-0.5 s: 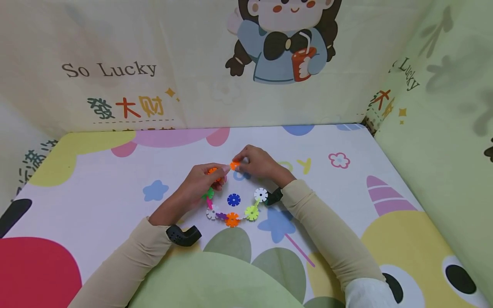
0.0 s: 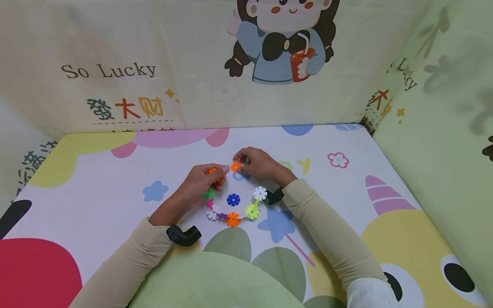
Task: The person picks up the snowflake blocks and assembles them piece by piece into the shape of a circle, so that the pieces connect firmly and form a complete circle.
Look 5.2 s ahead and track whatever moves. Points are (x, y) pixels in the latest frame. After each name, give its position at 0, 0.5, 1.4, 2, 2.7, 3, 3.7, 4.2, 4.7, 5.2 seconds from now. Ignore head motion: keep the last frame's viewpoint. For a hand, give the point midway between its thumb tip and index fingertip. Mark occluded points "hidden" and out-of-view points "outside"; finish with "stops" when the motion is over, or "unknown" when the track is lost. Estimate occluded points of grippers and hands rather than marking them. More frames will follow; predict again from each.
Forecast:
multicolored snowflake block chain: (223, 216) (223, 217) (231, 219) (233, 219) (234, 220) (234, 220) (231, 219) (231, 220) (232, 220) (234, 224)
orange snowflake block: (236, 167) (237, 167) (241, 166) (235, 171) (235, 172) (234, 174) (227, 174) (225, 171) (224, 170) (229, 177)
right hand: (236, 167) (237, 167) (242, 164) (236, 168) (236, 170) (235, 171) (245, 162) (274, 155) (286, 161) (251, 170)

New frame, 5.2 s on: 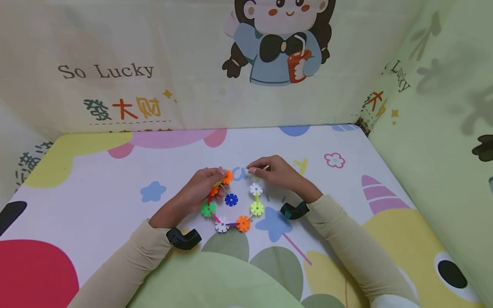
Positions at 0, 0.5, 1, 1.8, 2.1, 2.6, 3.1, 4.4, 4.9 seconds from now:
multicolored snowflake block chain: (232, 224) (230, 223) (227, 223) (227, 225) (230, 225) (241, 226) (242, 226) (243, 227) (251, 222)
blue snowflake block: (231, 199) (231, 199) (231, 199) (231, 198) (233, 191) (235, 177) (233, 178) (236, 180) (239, 180)
left hand: (227, 175) (221, 169) (218, 170) (217, 171) (218, 174) (225, 177) (225, 179) (228, 182) (231, 183)
right hand: (249, 170) (229, 187) (227, 194) (229, 201) (232, 192) (238, 177) (236, 179) (257, 185) (252, 176)

